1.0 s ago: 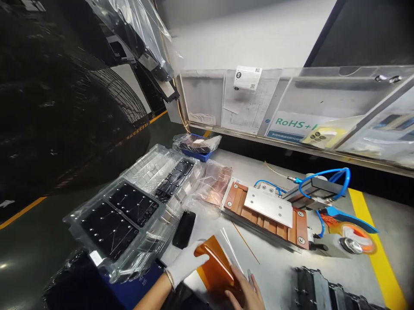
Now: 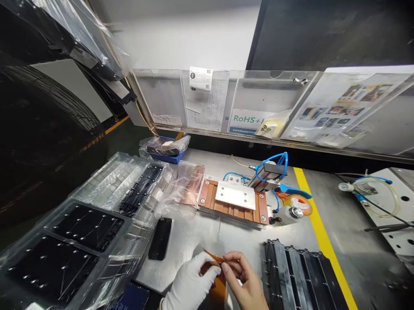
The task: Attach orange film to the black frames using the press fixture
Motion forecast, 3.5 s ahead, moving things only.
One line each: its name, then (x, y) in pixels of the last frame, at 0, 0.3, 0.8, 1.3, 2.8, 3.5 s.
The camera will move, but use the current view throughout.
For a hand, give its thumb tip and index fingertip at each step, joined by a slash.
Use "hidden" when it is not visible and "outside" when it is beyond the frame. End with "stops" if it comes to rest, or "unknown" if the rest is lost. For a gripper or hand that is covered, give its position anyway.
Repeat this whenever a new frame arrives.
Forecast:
orange film sheet: (219, 263) (236, 265) (262, 256) (245, 261) (236, 197) (236, 196)
orange film sheet: (217, 286) (218, 278) (206, 276) hidden (176, 257) (176, 257)
clear backing liner: hidden (214, 242) (212, 233) hidden hidden hidden
left hand: (216, 266)/(219, 264) (216, 263)/(210, 274) (193, 257)/(184, 265) (225, 249)/(228, 243) (218, 189)/(215, 192) (218, 188)/(214, 191)
right hand: (224, 263)/(222, 261) (243, 250)/(239, 251) (299, 252)/(294, 252) (247, 246)/(246, 253) (253, 192)/(258, 202) (268, 207)/(271, 211)

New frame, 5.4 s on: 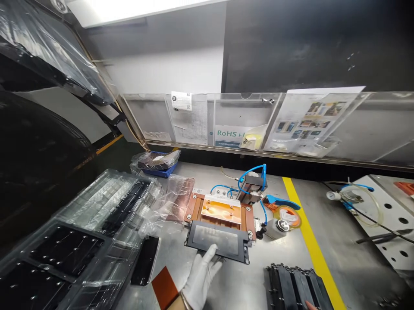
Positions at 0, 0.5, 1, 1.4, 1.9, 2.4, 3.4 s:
black plastic frame: (217, 241) (220, 225) (222, 219) (221, 209) (222, 210) (222, 209) (217, 265)
left hand: (212, 248)/(209, 242) (217, 232)/(214, 229) (217, 231)/(221, 228) (213, 222)/(216, 219) (230, 222)/(230, 208) (203, 207)/(199, 198) (183, 245)/(185, 241)

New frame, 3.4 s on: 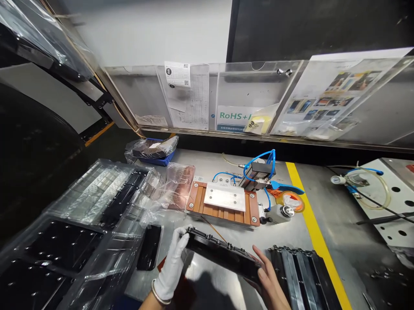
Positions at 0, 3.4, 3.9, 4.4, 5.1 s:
black plastic frame: (223, 254) (95, 198) (101, 194) stops
orange film sheet: (168, 264) (168, 264) (200, 247) (213, 285) (195, 287)
left hand: (187, 236)/(189, 232) (91, 189)/(94, 188) (176, 288)/(191, 265) (204, 285)/(205, 290) (208, 306)/outside

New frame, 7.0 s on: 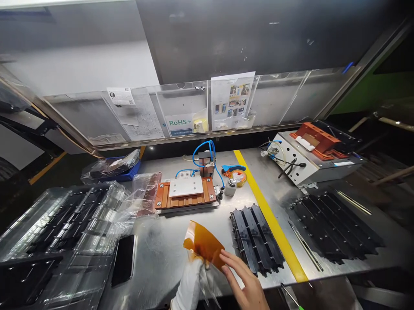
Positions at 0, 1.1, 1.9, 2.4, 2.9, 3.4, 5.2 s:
orange film sheet: (206, 245) (213, 248) (207, 246) (217, 250) (220, 249) (229, 251) hidden
clear backing liner: hidden hidden hidden (195, 243) (201, 243) (208, 259) (395, 300)
right hand: (224, 273)/(219, 255) (232, 268)/(225, 265) (232, 263)/(223, 255) (231, 265)/(224, 259) (240, 264)/(237, 267) (257, 255)/(254, 260) unknown

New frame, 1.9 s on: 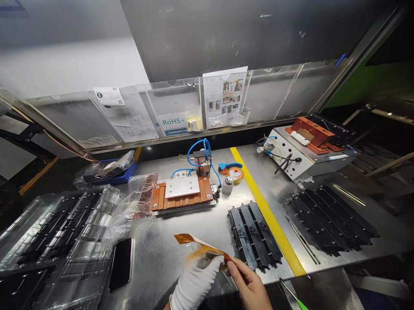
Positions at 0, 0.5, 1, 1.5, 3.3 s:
orange film sheet: (204, 247) (214, 250) (217, 249) (226, 251) hidden
clear backing liner: hidden (191, 245) (197, 245) (204, 261) (389, 290)
left hand: (224, 256)/(224, 255) (228, 261)/(224, 263) (230, 261)/(226, 265) (218, 298)/(216, 300) outside
right hand: (228, 264)/(220, 255) (228, 266)/(221, 260) (237, 264)/(234, 267) (253, 254)/(250, 260) unknown

